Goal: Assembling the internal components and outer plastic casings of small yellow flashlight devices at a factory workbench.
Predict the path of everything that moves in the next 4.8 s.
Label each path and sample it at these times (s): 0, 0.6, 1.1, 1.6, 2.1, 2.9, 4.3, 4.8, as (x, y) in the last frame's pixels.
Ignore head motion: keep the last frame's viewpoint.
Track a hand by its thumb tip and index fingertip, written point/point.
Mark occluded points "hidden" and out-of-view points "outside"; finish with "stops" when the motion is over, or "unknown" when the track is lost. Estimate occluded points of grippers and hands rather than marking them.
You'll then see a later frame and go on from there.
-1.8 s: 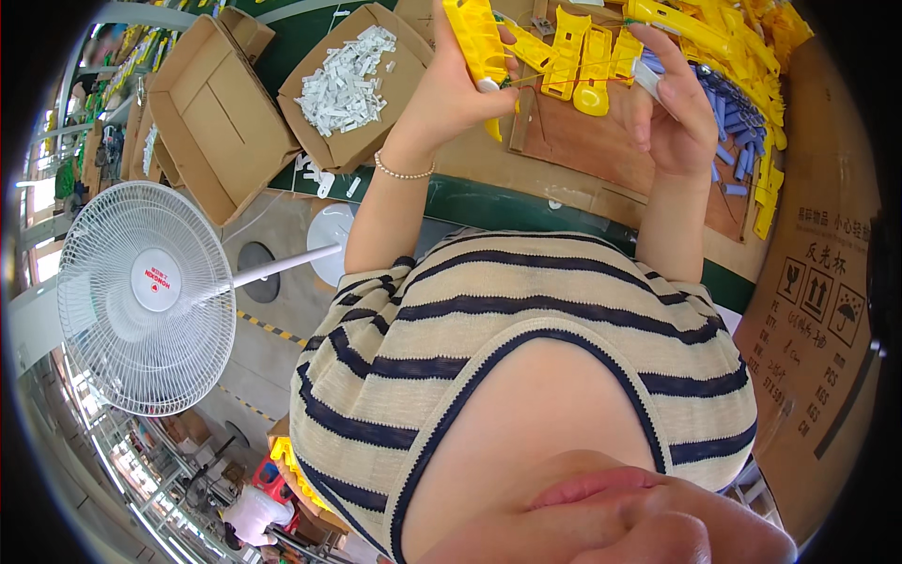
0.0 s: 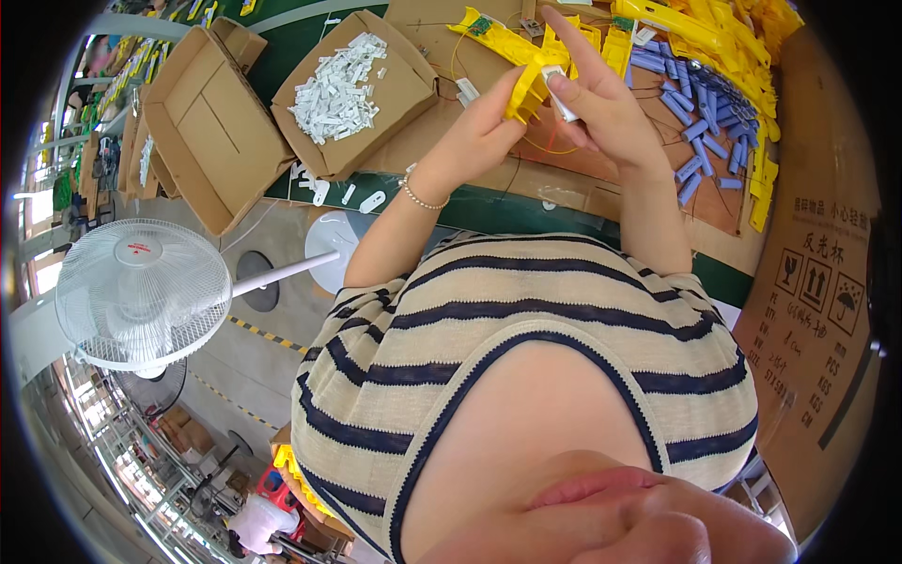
yellow flashlight casing: (533, 85) (542, 96) (544, 144) (536, 125) (507, 62) (484, 82) (524, 78) (543, 122)
white oblong light panel: (561, 93) (533, 59) (539, 84) (548, 75) hidden hidden hidden hidden
blue battery with wires: hidden hidden hidden hidden hidden hidden (536, 87) (544, 108)
left hand: (520, 120)/(532, 69) (545, 131)/(524, 63) (517, 100)/(519, 80) (543, 121)/(554, 84) (509, 93)/(511, 58) (494, 104)/(499, 83) (545, 124)/(530, 79) (527, 130)/(539, 123)
right hand: (586, 87)/(540, 24) (541, 65)/(549, 29) (554, 77)/(540, 40) (545, 63)/(549, 32) (536, 83)/(534, 79) (674, 109)/(683, 103) (537, 94)/(543, 82) (532, 96)/(515, 93)

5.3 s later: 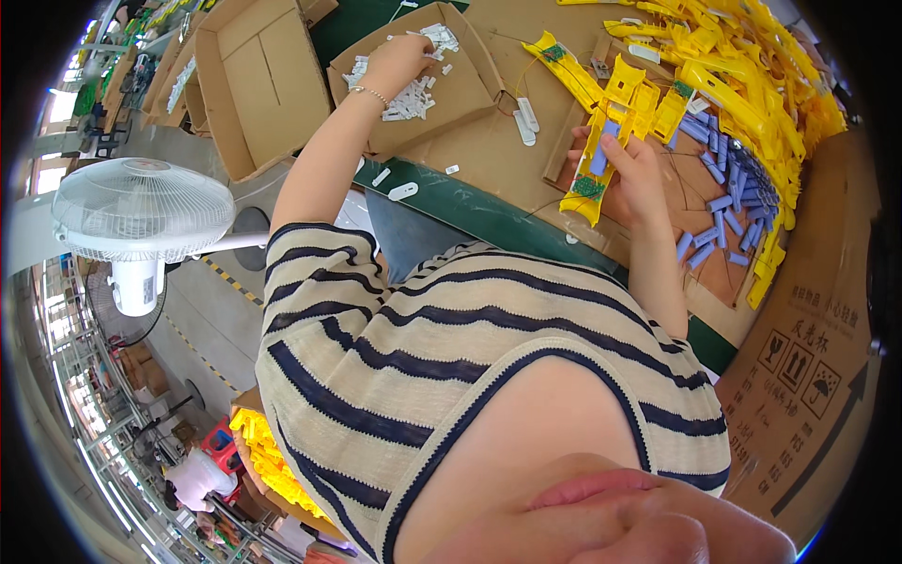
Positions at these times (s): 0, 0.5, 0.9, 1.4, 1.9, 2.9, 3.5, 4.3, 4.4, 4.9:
yellow flashlight casing: (600, 159) (613, 158) (585, 136) (596, 131) (591, 122) (580, 161) (580, 152) outside outside outside
blue battery with wires: (605, 147) (615, 152) (589, 141) (594, 130) (582, 131) (570, 151) (570, 147) outside outside outside
small white plastic clip: hidden (420, 53) (550, 108) (556, 110) (546, 88) (561, 104) (548, 109) hidden hidden hidden
left hand: (431, 58)/(431, 51) (419, 57)/(416, 53) (536, 111)/(542, 106) (546, 117)/(553, 112) (519, 91)/(518, 81) (547, 113)/(550, 90) (543, 108)/(566, 99) outside outside (560, 13)/outside
right hand: (608, 135)/(590, 126) (615, 142)/(599, 129) (590, 136)/(565, 97) (585, 129)/(568, 102) (566, 137)/(571, 107) (552, 147)/(550, 147) (553, 145)/(536, 150) (731, 164)/(723, 148) (738, 171)/(731, 156) (708, 163)/(703, 148)

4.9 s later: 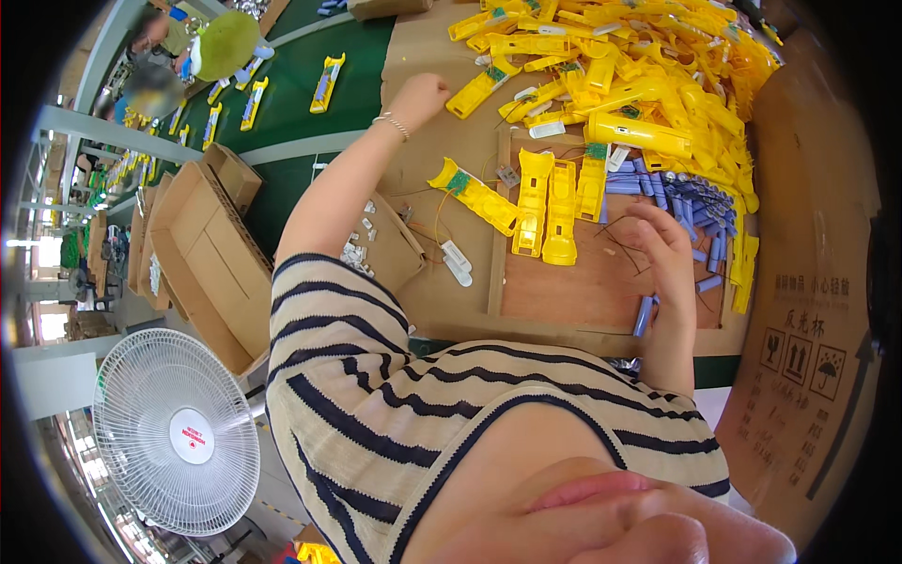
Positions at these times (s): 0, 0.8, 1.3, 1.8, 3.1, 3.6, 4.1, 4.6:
yellow flashlight casing: (481, 87) (403, 69) (401, 250) (398, 258) (500, 294) (507, 302) (526, 331) (516, 265)
white oblong light panel: hidden hidden (545, 315) (592, 284) (538, 271) (489, 256) (523, 278) hidden
left hand: (459, 112)/(443, 91) (339, 12)/outside (320, 181)/(370, 123) (343, 212)/(360, 154) (510, 288)/(521, 244) (513, 296)/(503, 246) (512, 303)/(526, 276) (523, 292)/(514, 234)
right hand: (645, 222)/(635, 205) (617, 256)/(611, 226) (513, 307)/(476, 270) (580, 294)/(559, 262) (550, 264)/(542, 247) (516, 295)/(504, 251) (554, 289)/(509, 257) (525, 265)/(526, 230)

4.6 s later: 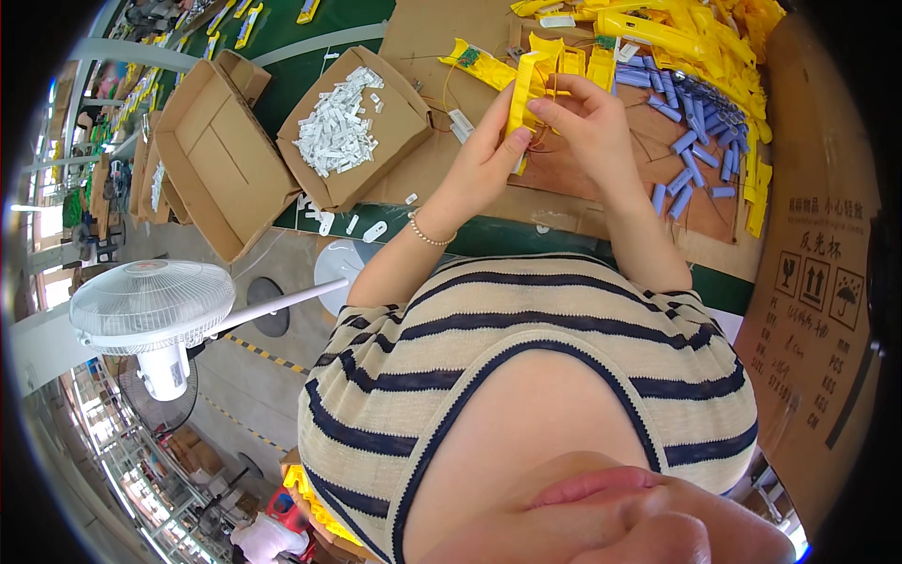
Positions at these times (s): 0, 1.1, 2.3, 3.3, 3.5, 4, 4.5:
yellow flashlight casing: (524, 107) (502, 94) (512, 104) (506, 93) (524, 117) (565, 127) (560, 138)
blue battery with wires: hidden hidden (530, 118) (515, 103) (526, 107) (573, 111) (564, 127)
left hand: (532, 136)/(523, 85) (514, 123)/(501, 80) (521, 140)/(513, 97) (528, 130)/(504, 85) (530, 138)/(520, 101) (342, 111)/(341, 103) (348, 101)/(345, 96)
right hand: (534, 107)/(535, 82) (521, 144)/(528, 139) (525, 125)/(527, 94) (514, 110)/(523, 81) (515, 113)/(517, 91) (572, 98)/(553, 94) (558, 120)/(546, 114)

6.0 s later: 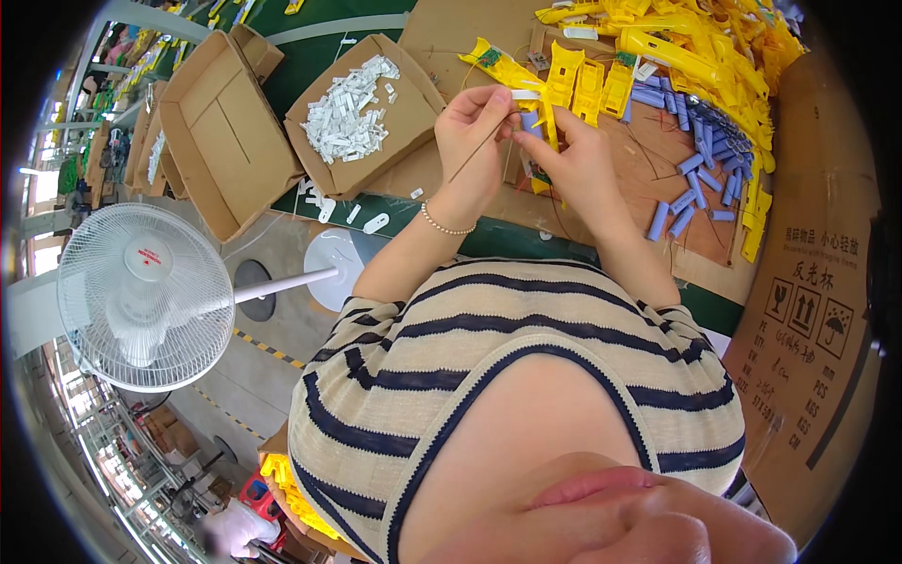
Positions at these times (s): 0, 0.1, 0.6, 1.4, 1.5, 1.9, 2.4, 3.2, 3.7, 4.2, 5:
blue battery with wires: (531, 127) (536, 126) (545, 130) (553, 102) (550, 106) (540, 110) (533, 108) (537, 106) stops
small white plastic clip: (523, 94) (531, 93) (537, 88) (532, 83) (533, 88) (529, 89) (522, 83) (532, 81) (499, 51) (524, 81) (532, 77)
left hand: (502, 92)/(506, 92) (514, 94)/(513, 92) (529, 92)/(521, 75) (529, 80)/(541, 75) (527, 88)/(538, 80) (523, 91)/(523, 83) (520, 84)/(512, 78) (528, 85)/(527, 76) (496, 47)/(506, 44) (511, 82)/(513, 72) (522, 78)/(518, 65)
right hand: (521, 137)/(538, 126) (526, 135)/(545, 129) (532, 130)/(537, 136) (549, 98)/(527, 112) (542, 103)/(526, 118) (526, 117)/(516, 125) (515, 117)/(515, 127) (520, 112)/(521, 121) (526, 108)/(520, 109) (517, 114)/(524, 110) (518, 113)/(522, 112)

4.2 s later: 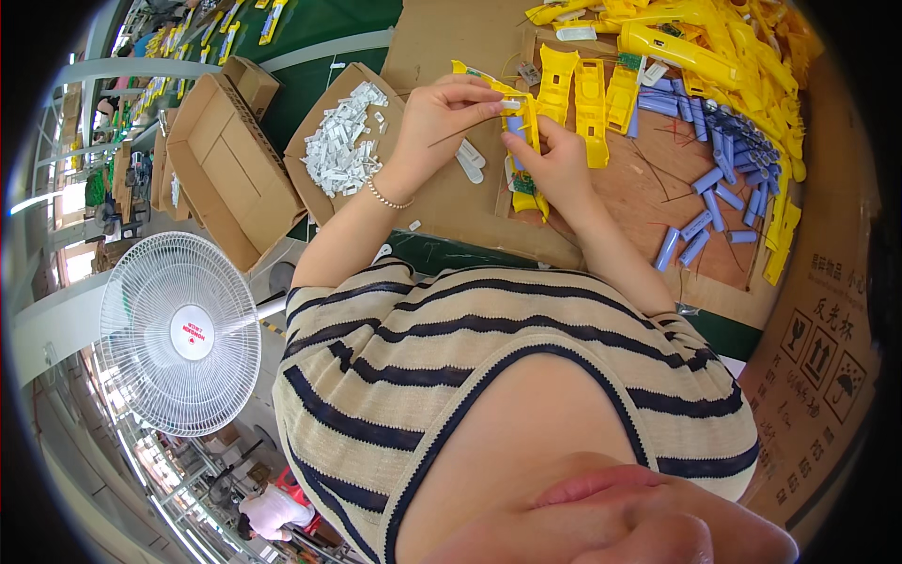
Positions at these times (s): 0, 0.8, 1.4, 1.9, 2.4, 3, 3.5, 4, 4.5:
yellow flashlight casing: (524, 155) (525, 155) outside outside outside stops
blue battery with wires: (517, 138) (518, 141) outside outside stops
left hand: (495, 108)/(497, 95) (506, 102)/(502, 86) outside outside outside outside outside (539, 10)/outside outside
right hand: (506, 141)/(516, 132) (506, 140)/(514, 136) (553, 114)/(499, 121) (506, 160)/(474, 158) (504, 169)/(479, 159) (496, 154)/(463, 152) (502, 151)/(468, 145) (498, 150)/(467, 145) (486, 154)/(459, 152)

